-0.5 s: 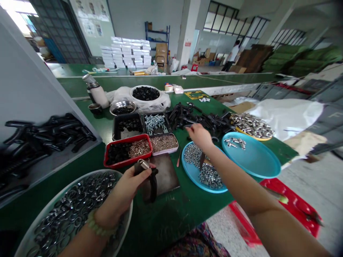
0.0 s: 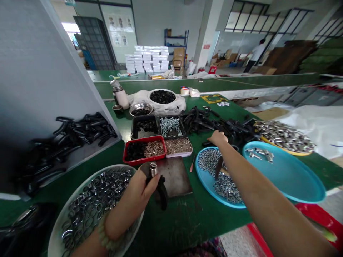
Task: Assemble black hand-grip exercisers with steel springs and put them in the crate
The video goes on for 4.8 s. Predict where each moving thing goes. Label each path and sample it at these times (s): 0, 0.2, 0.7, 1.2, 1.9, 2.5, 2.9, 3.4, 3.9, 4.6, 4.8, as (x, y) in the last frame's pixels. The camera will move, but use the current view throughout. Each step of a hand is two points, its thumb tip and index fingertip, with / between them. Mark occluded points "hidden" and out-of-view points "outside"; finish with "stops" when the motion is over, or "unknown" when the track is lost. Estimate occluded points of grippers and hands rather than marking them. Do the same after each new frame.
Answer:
black grip handle with adjuster: (161, 188) (163, 195) (163, 198) (159, 210) (166, 206) (163, 183) (163, 183) (163, 183) (163, 183) (171, 184) (171, 184)
curved black grip lever: hidden (218, 128) (203, 159) (196, 213) (182, 200) (161, 169) (161, 169) (161, 169) (161, 169) (170, 168) (168, 169)
steel spring: (154, 169) (154, 173) (158, 173) (166, 184) (164, 182) (175, 177) (175, 177) (175, 177) (175, 177) (178, 173) (178, 175)
wooden-handled hammer: (236, 178) (236, 178) (236, 178) (236, 178) (236, 178) (236, 178) (236, 178) (236, 178) (250, 189) (231, 187) (208, 186)
left hand: (158, 172)/(159, 175) (158, 177)/(158, 181) (160, 178)/(159, 185) (167, 190)/(163, 196) (164, 185)/(164, 181) (150, 147)/(150, 149) (151, 147)/(153, 146) (152, 145)/(152, 146) (156, 149)/(158, 147) (169, 175)/(172, 178) (169, 181)/(170, 172)
right hand: (206, 138)/(215, 132) (205, 137)/(214, 130) (200, 141)/(194, 145) (172, 178)/(178, 190) (174, 163)/(169, 174) (161, 148)/(159, 147) (180, 172)/(180, 173) (182, 172)/(182, 174) (211, 169)/(208, 163) (214, 172)/(211, 169) (195, 173)/(191, 170)

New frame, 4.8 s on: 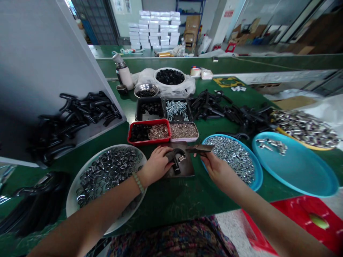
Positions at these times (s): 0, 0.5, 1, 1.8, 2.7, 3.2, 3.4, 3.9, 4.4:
black grip handle with adjuster: (174, 166) (174, 163) (169, 158) (167, 162) (168, 162) (170, 161) (168, 161) (168, 159) (164, 164)
curved black grip lever: (173, 152) (172, 151) (178, 169) (178, 170) (176, 172) stops
steel spring: (182, 158) (182, 158) (176, 152) (173, 152) stops
wooden-handled hammer: (215, 171) (207, 166) (248, 172) (248, 172) (248, 172) (246, 171) (213, 169) (192, 163) (193, 177)
left hand: (172, 163)/(174, 155) (170, 165)/(171, 150) (168, 161)/(167, 165) (178, 128)/(177, 128) (169, 162)/(169, 163) (169, 162)/(169, 162) (169, 167)/(169, 164) (168, 168)/(170, 164) (162, 137)/(161, 138)
right hand: (201, 157)/(196, 154) (192, 157)/(189, 153) (193, 135)/(193, 133) (181, 143)/(179, 144) (184, 149)/(181, 146) (231, 162)/(230, 156) (209, 164)/(204, 152) (193, 161)/(187, 148) (191, 170)/(184, 155)

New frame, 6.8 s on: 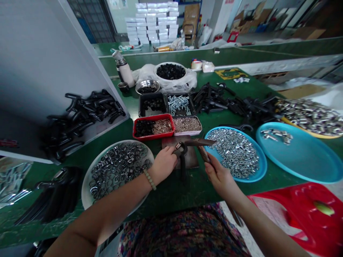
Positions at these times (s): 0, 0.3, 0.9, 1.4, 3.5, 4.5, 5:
curved black grip lever: (183, 164) (183, 165) (183, 162) (185, 152) hidden hidden hidden
wooden-handled hammer: (215, 175) (211, 173) (242, 160) (246, 164) stops
left hand: (178, 158)/(177, 158) (169, 168)/(169, 162) (151, 128)/(151, 128) (155, 127)/(156, 124) (101, 131)/(101, 133) (160, 109)/(160, 107) (152, 108)/(151, 105)
right hand: (206, 164)/(202, 152) (199, 166)/(194, 151) (232, 153)/(232, 142) (181, 157)/(186, 157) (172, 111)/(174, 109) (182, 108)/(181, 108) (181, 109)/(180, 109)

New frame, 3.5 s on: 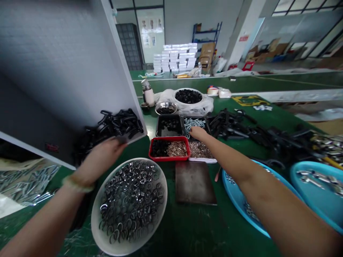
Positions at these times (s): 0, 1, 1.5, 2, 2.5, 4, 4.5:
silver bolt: hidden hidden hidden (197, 132) (188, 146) (190, 193) (213, 198)
black plastic knob: hidden hidden hidden hidden (184, 147) (194, 205) (221, 212)
left hand: (124, 148)/(123, 149) (176, 130)/(176, 128) (169, 128)/(168, 125) (171, 131)/(173, 129) (183, 147)/(183, 143) (154, 179)/(154, 180) (219, 209)/(212, 187)
right hand: (188, 133)/(190, 131) (198, 132)/(197, 131) (198, 132)/(196, 132) (197, 132)/(196, 133) (190, 147)/(189, 146) (194, 206)/(191, 199) (225, 220)/(213, 203)

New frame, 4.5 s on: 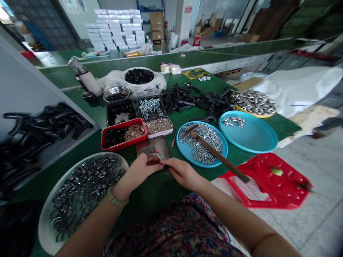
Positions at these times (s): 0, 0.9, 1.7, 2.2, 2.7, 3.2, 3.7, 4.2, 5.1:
silver bolt: (160, 159) (181, 151) (155, 158) (161, 153) (154, 151) (149, 163) (149, 176) (146, 172) hidden
black plastic knob: (166, 167) (186, 160) (160, 162) (167, 158) (160, 156) (156, 170) (158, 182) (154, 175) hidden
small metal fitting: (158, 157) (176, 146) (154, 157) (159, 151) (152, 150) (147, 160) hidden hidden hidden
black grip handle: hidden hidden hidden (22, 126) (75, 149) (137, 176) (144, 176) (141, 176) (151, 157)
left hand: (163, 165)/(160, 152) (176, 147)/(176, 144) (137, 165)/(143, 165) (49, 123)/(40, 122) unknown
right hand: (170, 171)/(160, 163) (187, 160)/(184, 156) (159, 163)/(158, 159) (167, 158)/(166, 155) (161, 156)/(160, 152) (161, 171)/(151, 167) (160, 182)/(156, 174) (152, 177)/(155, 168) (136, 126)/(137, 128)

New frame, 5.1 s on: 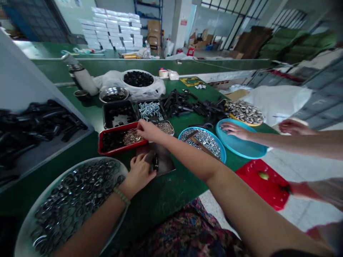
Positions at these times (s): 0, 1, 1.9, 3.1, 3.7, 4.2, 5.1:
wooden-handled hammer: (210, 153) (207, 151) (187, 162) (216, 164) stops
black grip handle: (153, 162) (152, 161) (152, 162) (145, 160) (146, 160) (142, 171) (146, 173)
yellow tray of springs: (244, 113) (244, 113) (244, 113) (246, 111) (245, 117) (242, 120) (236, 127)
left hand: (152, 169)/(155, 156) (154, 170)/(153, 157) (153, 169)/(155, 156) (151, 154)/(140, 144) (156, 154)/(142, 145) (144, 162)/(138, 153) (151, 166)/(142, 154)
right hand: (140, 130)/(140, 132) (194, 144)/(195, 141) (175, 153)/(173, 150) (228, 118)/(229, 117) (225, 127)/(225, 124) unknown

